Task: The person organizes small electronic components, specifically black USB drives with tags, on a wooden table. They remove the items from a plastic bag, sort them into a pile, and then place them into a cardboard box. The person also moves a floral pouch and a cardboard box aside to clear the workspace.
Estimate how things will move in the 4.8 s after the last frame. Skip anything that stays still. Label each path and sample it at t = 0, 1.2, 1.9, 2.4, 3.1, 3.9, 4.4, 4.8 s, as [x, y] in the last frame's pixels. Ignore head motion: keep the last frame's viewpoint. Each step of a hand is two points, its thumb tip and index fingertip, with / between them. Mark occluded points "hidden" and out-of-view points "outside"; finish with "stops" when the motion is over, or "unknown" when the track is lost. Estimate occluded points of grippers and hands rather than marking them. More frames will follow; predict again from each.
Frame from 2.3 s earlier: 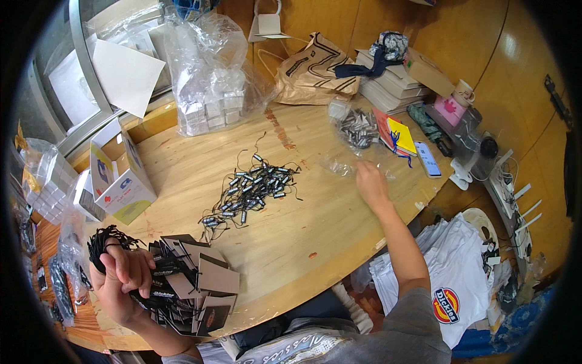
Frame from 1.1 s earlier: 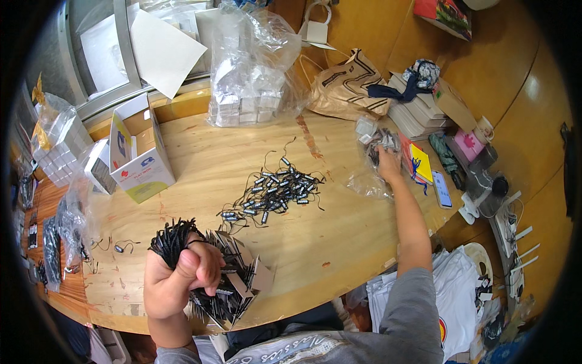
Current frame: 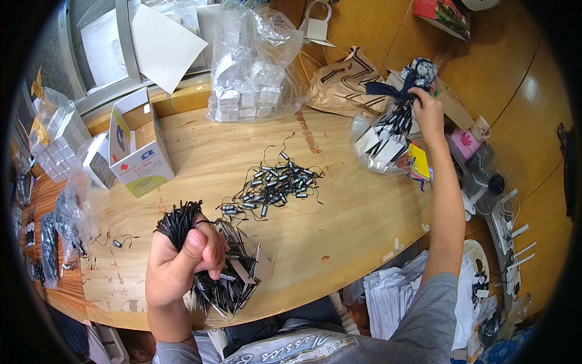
large bundle of black hang tags with cords: [216, 264] [206, 284] [204, 287] [215, 287] [214, 285] [229, 274] [236, 282] [239, 265]
small bundle of black and white hang tags: [389, 133] [266, 290] [259, 263] [256, 289] [258, 284] hidden hidden hidden
small clear plastic bag: [375, 147] [370, 164] stops
pale rubber band: hidden hidden [241, 224] [250, 230] [251, 225] [298, 200] [295, 195] [286, 227]
left hand: [195, 227]/[206, 258] [207, 210]/[220, 233] [232, 220]/[237, 250] [240, 225]/[241, 252] [247, 225]/[247, 251] [238, 214]/[243, 234] [242, 245]/[250, 251] [217, 226]/[221, 238]
right hand: [416, 99]/[410, 92] [267, 225]/[240, 204] [264, 121]/[261, 92] [308, 156]/[304, 148] [267, 227]/[268, 223] [334, 178]/[331, 173] [326, 161]/[329, 160] [312, 229]/[313, 219]

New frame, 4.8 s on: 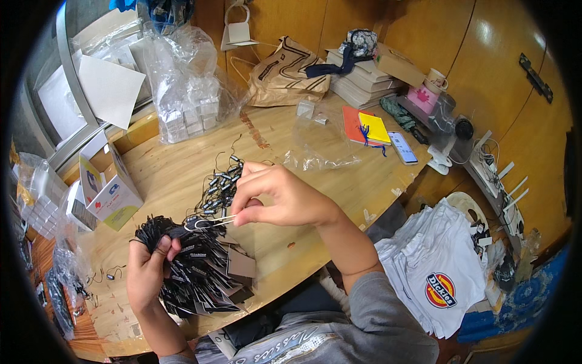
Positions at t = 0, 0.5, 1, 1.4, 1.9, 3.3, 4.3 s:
large bundle of black hang tags with cords: [193, 266] [191, 272] [192, 275] [196, 274] [196, 277] stops
pale rubber band: [215, 221] [222, 206] [220, 205] [263, 192] [288, 170] [202, 250] [270, 220]
left hand: [167, 234]/[172, 244] [181, 241]/[187, 248] [181, 244]/[188, 245] [186, 246]/[191, 248] [184, 253]/[191, 247] [185, 245]/[190, 245] [185, 260]/[192, 257]
right hand: [238, 218]/[239, 209] [256, 193]/[248, 190] [236, 232]/[225, 173] [290, 174]/[276, 149] [309, 152]/[299, 146] [210, 251]/[207, 242] [295, 201]/[289, 209]

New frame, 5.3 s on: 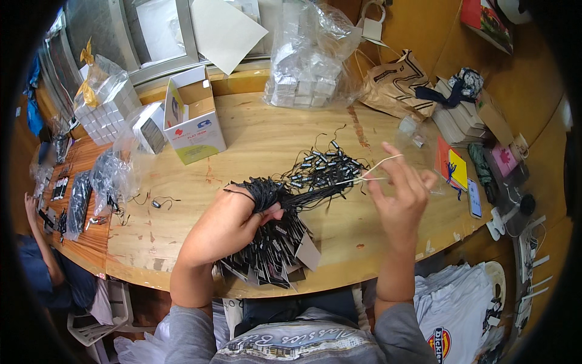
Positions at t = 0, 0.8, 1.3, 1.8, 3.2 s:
pale rubber band: [373, 171] [351, 181] hidden hidden hidden
left hand: [265, 215]/[273, 212] [271, 217]/[277, 214] [276, 217]/[273, 220] [285, 189]/[286, 205] [279, 167]/[277, 174]
right hand: [373, 173]/[381, 167] [356, 184]/[360, 181] [371, 190]/[371, 184] [336, 210]/[334, 170] [265, 196]/[272, 177]

